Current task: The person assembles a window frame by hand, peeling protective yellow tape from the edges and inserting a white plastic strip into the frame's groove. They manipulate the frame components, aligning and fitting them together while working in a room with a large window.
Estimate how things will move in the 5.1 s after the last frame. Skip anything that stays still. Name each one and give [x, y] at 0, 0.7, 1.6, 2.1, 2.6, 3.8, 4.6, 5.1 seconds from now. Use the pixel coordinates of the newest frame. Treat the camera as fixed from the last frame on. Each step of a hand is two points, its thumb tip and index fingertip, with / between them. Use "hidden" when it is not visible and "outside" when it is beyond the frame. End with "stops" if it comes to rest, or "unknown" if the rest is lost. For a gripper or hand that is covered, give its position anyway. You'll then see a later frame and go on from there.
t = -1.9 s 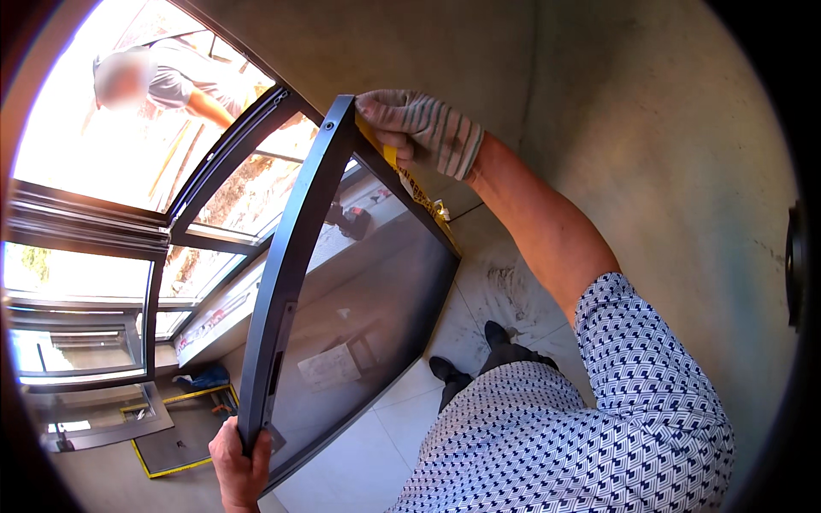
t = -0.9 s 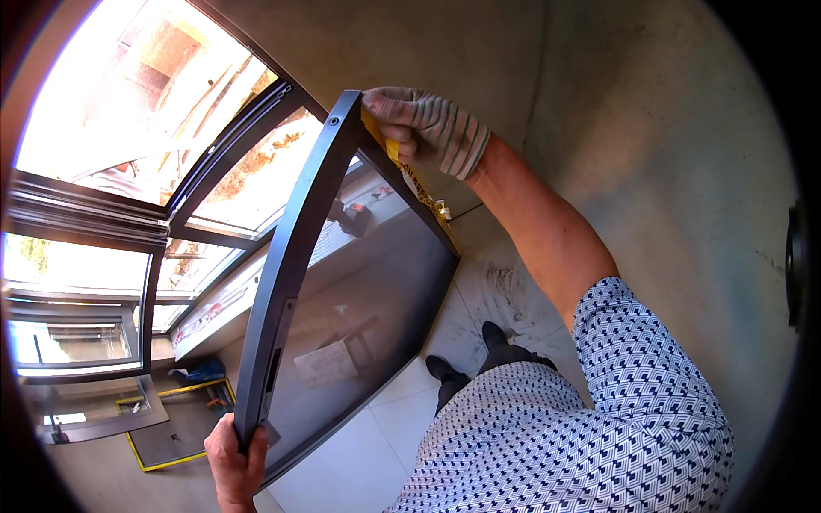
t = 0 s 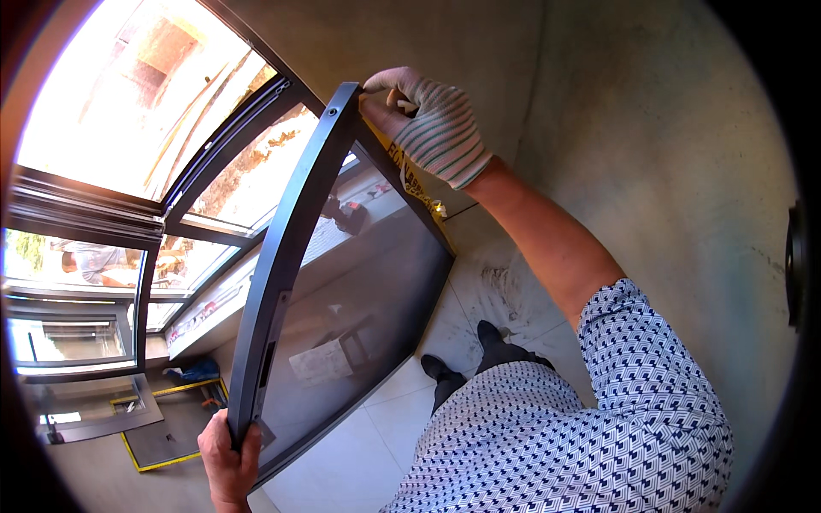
dark gray framed window screen: [340, 290] [338, 287] [333, 284] [325, 275] [307, 267] [274, 259] [315, 263] [301, 274]
crumpled yellow protective tape strip: [405, 171] [399, 157] [406, 165] [494, 253] [550, 341] [621, 296] [616, 277] [612, 293]
left hand: [256, 427]/[242, 422] [259, 427]/[243, 424] [249, 421]/[237, 422] [225, 412]/[216, 408] [195, 385]/[189, 385] [213, 278]/[203, 284] [222, 262]/[219, 265] [228, 254]/[221, 259]
right hand: [367, 109]/[370, 91] [375, 104]/[378, 90] [426, 169]/[425, 161] [557, 316]/[550, 311] [628, 432]/[625, 425] [646, 327]/[647, 325] [638, 288]/[631, 287] [603, 321]/[606, 341]

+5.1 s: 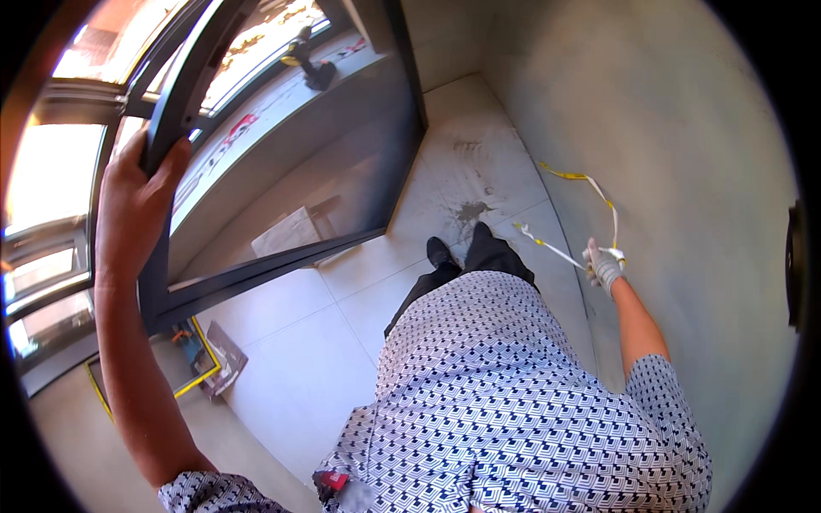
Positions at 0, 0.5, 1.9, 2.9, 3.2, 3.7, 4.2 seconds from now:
dark gray framed window screen: [289, 154] [264, 142] [308, 125] [341, 113] [299, 105] [294, 87] [445, 13]
crumpled yellow protective tape strip: [608, 218] [607, 235] [611, 195] [677, 157] stops
left hand: [183, 141]/[173, 150] [171, 165]/[159, 179] [160, 180]/[154, 183] [202, 137]/[192, 138] [206, 80]/[186, 106] outside outside
right hand: [589, 239]/[587, 258] [599, 270]/[602, 276] [608, 217]/[615, 221] [712, 145]/[716, 140] [587, 103]/[589, 83] [338, 267]/[302, 126] [525, 94]/[543, 61]

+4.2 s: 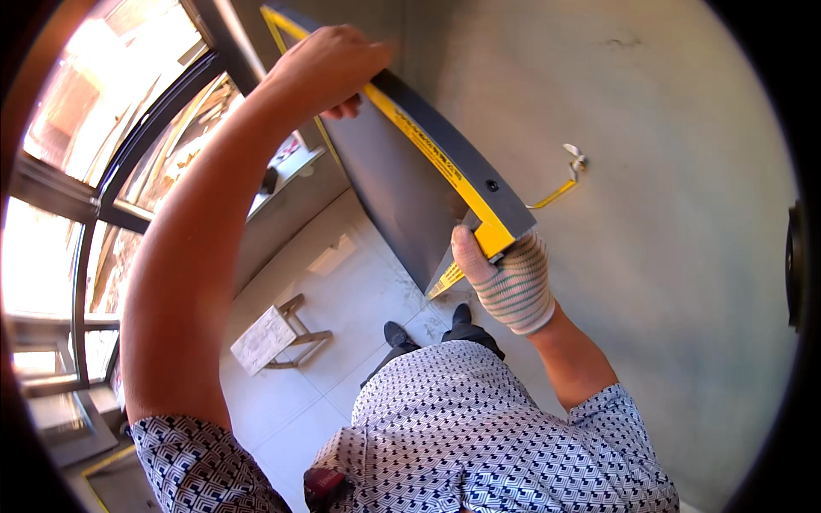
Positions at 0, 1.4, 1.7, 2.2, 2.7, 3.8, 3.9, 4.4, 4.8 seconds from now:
dark gray framed window screen: [398, 167] [487, 169] [510, 169] [534, 166] [545, 164] [545, 164] [542, 164] [517, 159] [511, 159]
long yellow tape strip with white backing: [449, 276] [449, 276] [449, 276] [449, 276] [449, 276] [449, 276] [449, 276] [582, 219] [589, 210]
left hand: [381, 51]/[368, 64] [439, 101]/[405, 79] [467, 89]/[433, 76] [501, 85]/[456, 72] [513, 83]/[458, 66] [508, 82]/[454, 66] stops
right hand: [456, 230]/[467, 198] [570, 168]/[566, 163] [610, 170]/[597, 156] [631, 164]/[611, 153] [645, 168]/[620, 150] [644, 171]/[620, 149] [637, 168]/[619, 147] [627, 172]/[651, 178] [630, 169]/[650, 177]

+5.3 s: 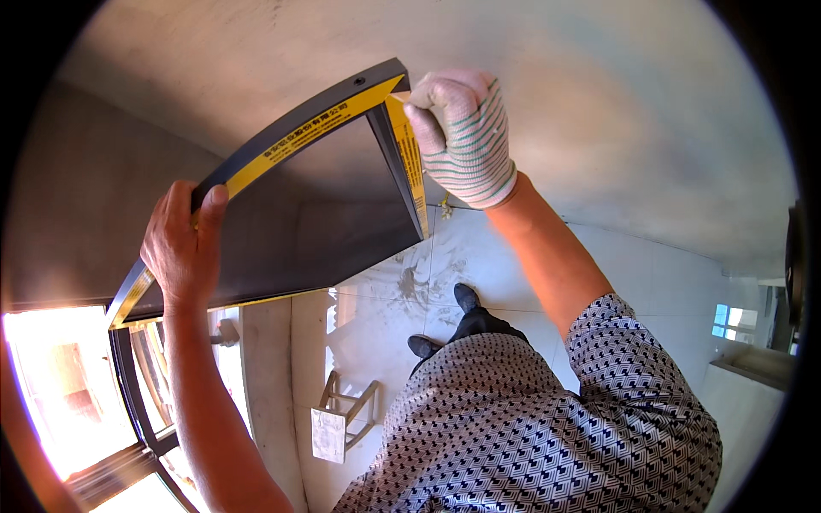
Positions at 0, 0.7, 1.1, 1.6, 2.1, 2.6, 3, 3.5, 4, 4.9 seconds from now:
dark gray framed window screen: [301, 208] [282, 217] [288, 197] [289, 180] [302, 174] [312, 156] [308, 163] [315, 164] [329, 155] [314, 161]
long yellow tape strip with white backing: [410, 160] [418, 166] [461, 235] [461, 230] [460, 220] [466, 214] [467, 230] [486, 313] [486, 343] [544, 354]
left hand: [219, 185]/[196, 211] [240, 165]/[206, 189] [258, 132]/[218, 151] [265, 110]/[223, 115] [267, 99]/[223, 97] [309, 62]/[258, 69] [314, 62]/[258, 74] [298, 70]/[249, 86] [288, 74]/[242, 89] [282, 76]/[237, 93]
right hand: [419, 104]/[425, 97] [442, 206]/[445, 203] [509, 313]/[513, 308] [509, 300]/[508, 289] [507, 289]/[511, 293] [501, 281]/[505, 285] [509, 310]/[514, 313] [542, 415]/[544, 418] [552, 456]/[553, 454] [557, 294]/[561, 297]

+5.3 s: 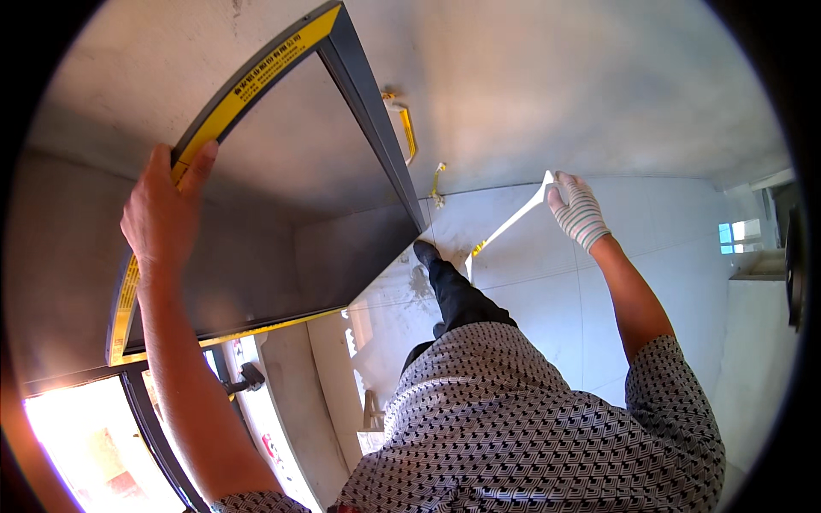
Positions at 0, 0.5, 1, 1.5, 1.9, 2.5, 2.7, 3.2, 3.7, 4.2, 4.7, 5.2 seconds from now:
dark gray framed window screen: [276, 205] [276, 198] [275, 192] [277, 191] [271, 211] [275, 206] [266, 208] [273, 205] [277, 201] [283, 198] [283, 188] [262, 224]
long yellow tape strip with white backing: [505, 227] [523, 221] [545, 190] [553, 189] [559, 162] [570, 186] [542, 184] [563, 196] [597, 172] [491, 223] stops
left hand: [214, 145]/[173, 183] [213, 149]/[175, 186] [217, 152]/[177, 185] [220, 156]/[180, 191] [216, 159]/[180, 187] [217, 160]/[178, 187] [211, 161]/[174, 192] [215, 162]/[175, 187] [215, 162]/[176, 178] [216, 163]/[174, 184] [228, 165]/[182, 203] [240, 163]/[195, 193]
right hand: [553, 187]/[558, 183] [572, 128]/[576, 122] [619, 53]/[622, 48] [602, 48]/[605, 47] [639, 2]/outside [636, 12]/outside [617, 55]/[617, 45] [672, 64]/[669, 58] [725, 62]/[724, 50] [624, 88]/[619, 75] [414, 51]/[419, 25] [402, 35]/[389, 36]

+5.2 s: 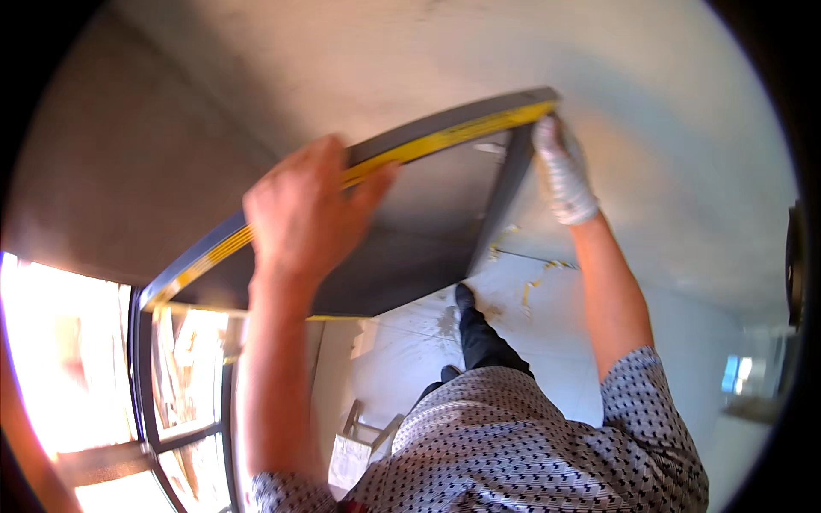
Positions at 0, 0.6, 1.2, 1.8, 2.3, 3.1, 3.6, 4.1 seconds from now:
dark gray framed window screen: [378, 231] [347, 267] [368, 230] [402, 203] [402, 194] [335, 247] [366, 317] [331, 301]
left hand: [388, 173]/[335, 179] [353, 184]/[319, 185] [459, 131]/[417, 133] [501, 122]/[451, 122] [503, 123]/[452, 124] [506, 149]/[460, 140] [576, 193]/[545, 179] [554, 178]/[515, 157]
right hand: [542, 120]/[523, 109] [540, 122]/[520, 112] [503, 126]/[481, 123] [486, 142]/[469, 142] [484, 149]/[468, 144] [493, 159]/[479, 147] [551, 183]/[529, 164] [514, 166]/[496, 150]

